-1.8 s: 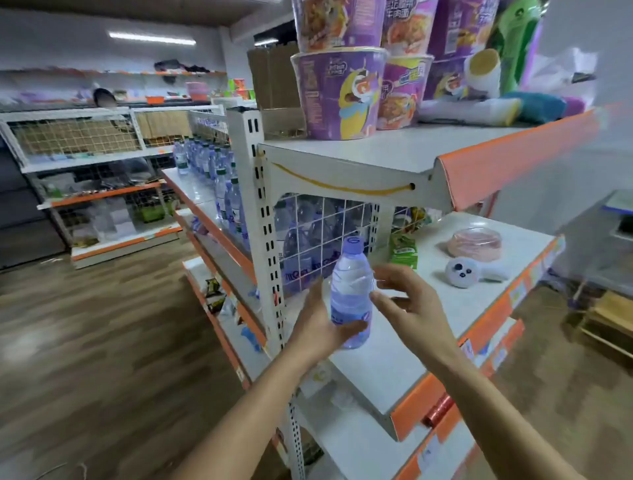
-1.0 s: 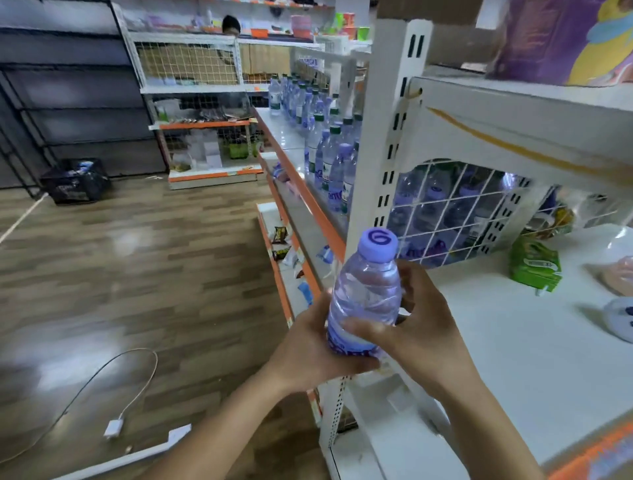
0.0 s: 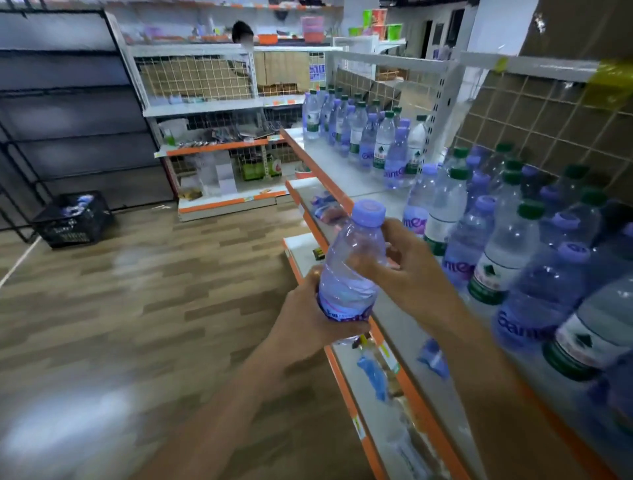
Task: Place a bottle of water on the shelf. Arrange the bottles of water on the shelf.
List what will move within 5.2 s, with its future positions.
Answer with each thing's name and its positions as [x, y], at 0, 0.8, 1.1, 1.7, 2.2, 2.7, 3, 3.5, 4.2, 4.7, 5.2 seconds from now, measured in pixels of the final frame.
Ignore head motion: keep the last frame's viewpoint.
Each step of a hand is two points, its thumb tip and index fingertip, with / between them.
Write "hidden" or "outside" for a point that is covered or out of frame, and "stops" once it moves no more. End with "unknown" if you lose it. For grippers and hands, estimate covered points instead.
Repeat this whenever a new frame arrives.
purple-capped water bottle: [353, 263] [273, 132] [284, 118] [305, 110] [313, 114] [312, 113] [312, 113] [312, 113] [313, 117] [312, 122] [325, 142]
purple-capped water bottle: hidden [339, 117] [339, 117] [339, 117] [339, 117] [339, 117] [339, 117] [339, 117] [334, 124] [324, 128] [320, 164]
left hand: [362, 325]/[341, 285] [285, 164]/[282, 152] [295, 144]/[291, 133] [310, 128]/[314, 123] [314, 130]/[320, 129] [309, 109]/[311, 103] [318, 102]/[319, 94] [317, 89]/[320, 85] [318, 107]/[322, 112] [318, 108]/[321, 116] [329, 121]/[336, 135]
right hand: [340, 259]/[350, 223] [271, 115]/[273, 119] [286, 110]/[285, 106] [308, 103]/[310, 99] [317, 107]/[321, 104] [317, 91]/[323, 85] [324, 91]/[332, 83] [332, 95]/[338, 91] [326, 109]/[332, 105] [318, 104]/[326, 101] [317, 131]/[321, 126]

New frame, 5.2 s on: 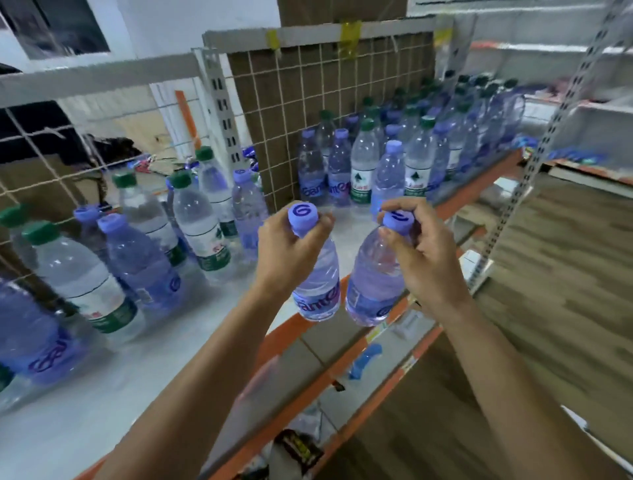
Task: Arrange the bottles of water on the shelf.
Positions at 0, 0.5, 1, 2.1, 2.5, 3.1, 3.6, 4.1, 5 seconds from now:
purple-capped water bottle: [314, 265] [340, 188] [333, 185] [324, 183] stops
purple-capped water bottle: [378, 272] [374, 198] [359, 202] [348, 206] stops
green-capped water bottle: hidden [324, 130] [324, 130] [336, 136] [352, 62] [297, 129] [145, 287] [124, 297] [123, 278]
green-capped water bottle: hidden [374, 125] [374, 125] [373, 131] [384, 62] [326, 102] [181, 264] [168, 279] [172, 292]
green-capped water bottle: [84, 287] [84, 287] [84, 287] [84, 287] [84, 287] [84, 287] [84, 287] [84, 287] [45, 175]
green-capped water bottle: [201, 226] [201, 226] [201, 226] [201, 226] [201, 226] [201, 226] [201, 226] [201, 226] [192, 160]
left hand: [328, 212]/[318, 229] [352, 148]/[343, 163] [349, 148]/[341, 148] [339, 118]/[320, 113] [341, 22]/[323, 16] [268, 68]/[241, 55] [115, 244]/[89, 230] [100, 239]/[80, 238] [48, 106]/[14, 97]
right hand: [381, 227]/[380, 209] [373, 162]/[368, 148] [358, 160]/[348, 152] [368, 121]/[360, 114] [382, 30]/[375, 14] [318, 51]/[300, 26] [153, 232]/[134, 213] [113, 250]/[90, 226] [169, 106]/[168, 87]

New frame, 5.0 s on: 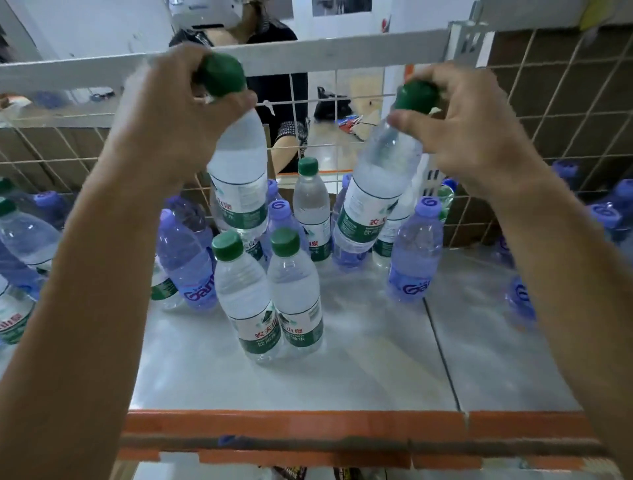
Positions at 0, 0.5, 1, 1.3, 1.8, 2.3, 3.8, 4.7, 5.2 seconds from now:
green-capped water bottle: [237, 158] hidden hidden hidden hidden [343, 257] [331, 275] stops
green-capped water bottle: [379, 178] hidden hidden hidden hidden [384, 264] [364, 277] stops
purple-capped water bottle: [284, 221] hidden hidden hidden hidden hidden hidden outside [559, 198]
purple-capped water bottle: [415, 249] [415, 249] [415, 249] [415, 249] [415, 249] [415, 249] hidden outside outside

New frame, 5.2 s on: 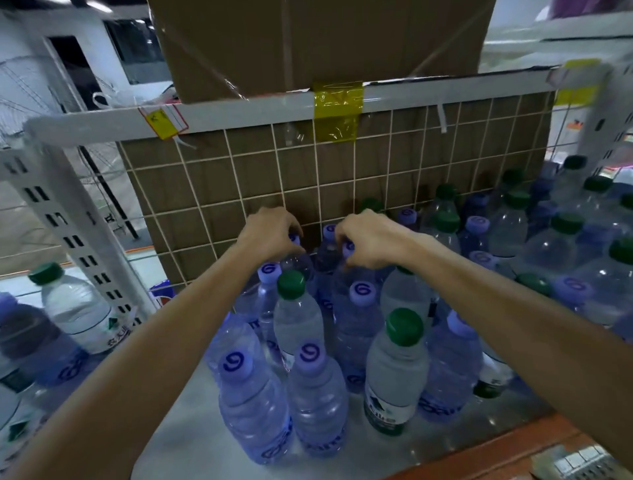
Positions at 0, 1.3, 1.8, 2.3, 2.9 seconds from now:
purple-capped water bottle: [297, 261] [283, 314] stops
green-capped water bottle: [297, 319] hidden hidden hidden outside
green-capped water bottle: [372, 208] hidden hidden hidden outside

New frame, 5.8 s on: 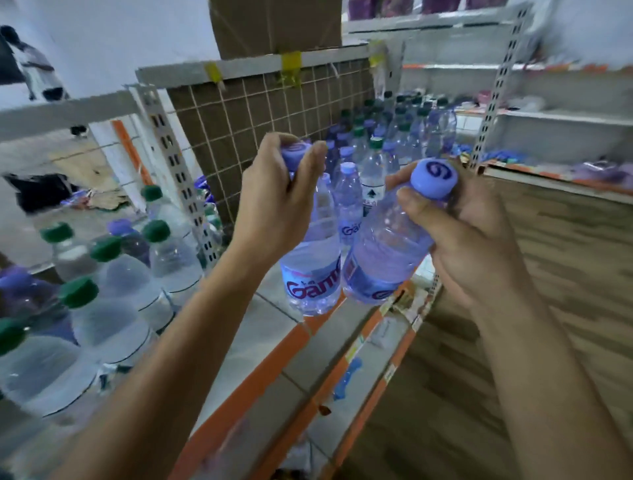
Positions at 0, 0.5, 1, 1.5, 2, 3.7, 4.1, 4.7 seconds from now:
purple-capped water bottle: [310, 242] [300, 173] [294, 129] [292, 182] [290, 210] [282, 217] hidden hidden
purple-capped water bottle: [393, 238] [383, 116] [379, 55] [337, 96] [324, 142] hidden hidden hidden
green-capped water bottle: hidden hidden [361, 147] [361, 147] [361, 147] hidden hidden [295, 267]
green-capped water bottle: hidden hidden [369, 128] [369, 128] [369, 128] hidden hidden [361, 167]

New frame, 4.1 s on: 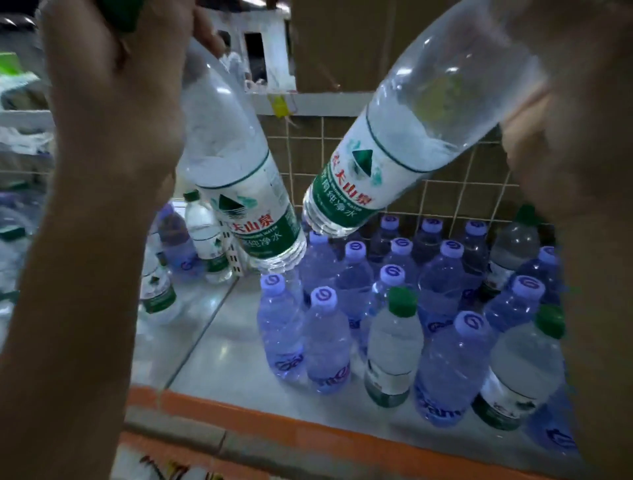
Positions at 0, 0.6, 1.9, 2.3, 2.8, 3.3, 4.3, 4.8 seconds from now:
green-capped water bottle: hidden outside [12, 289] [21, 294] stops
purple-capped water bottle: hidden hidden [10, 215] [10, 215] [10, 215] [72, 219] hidden hidden

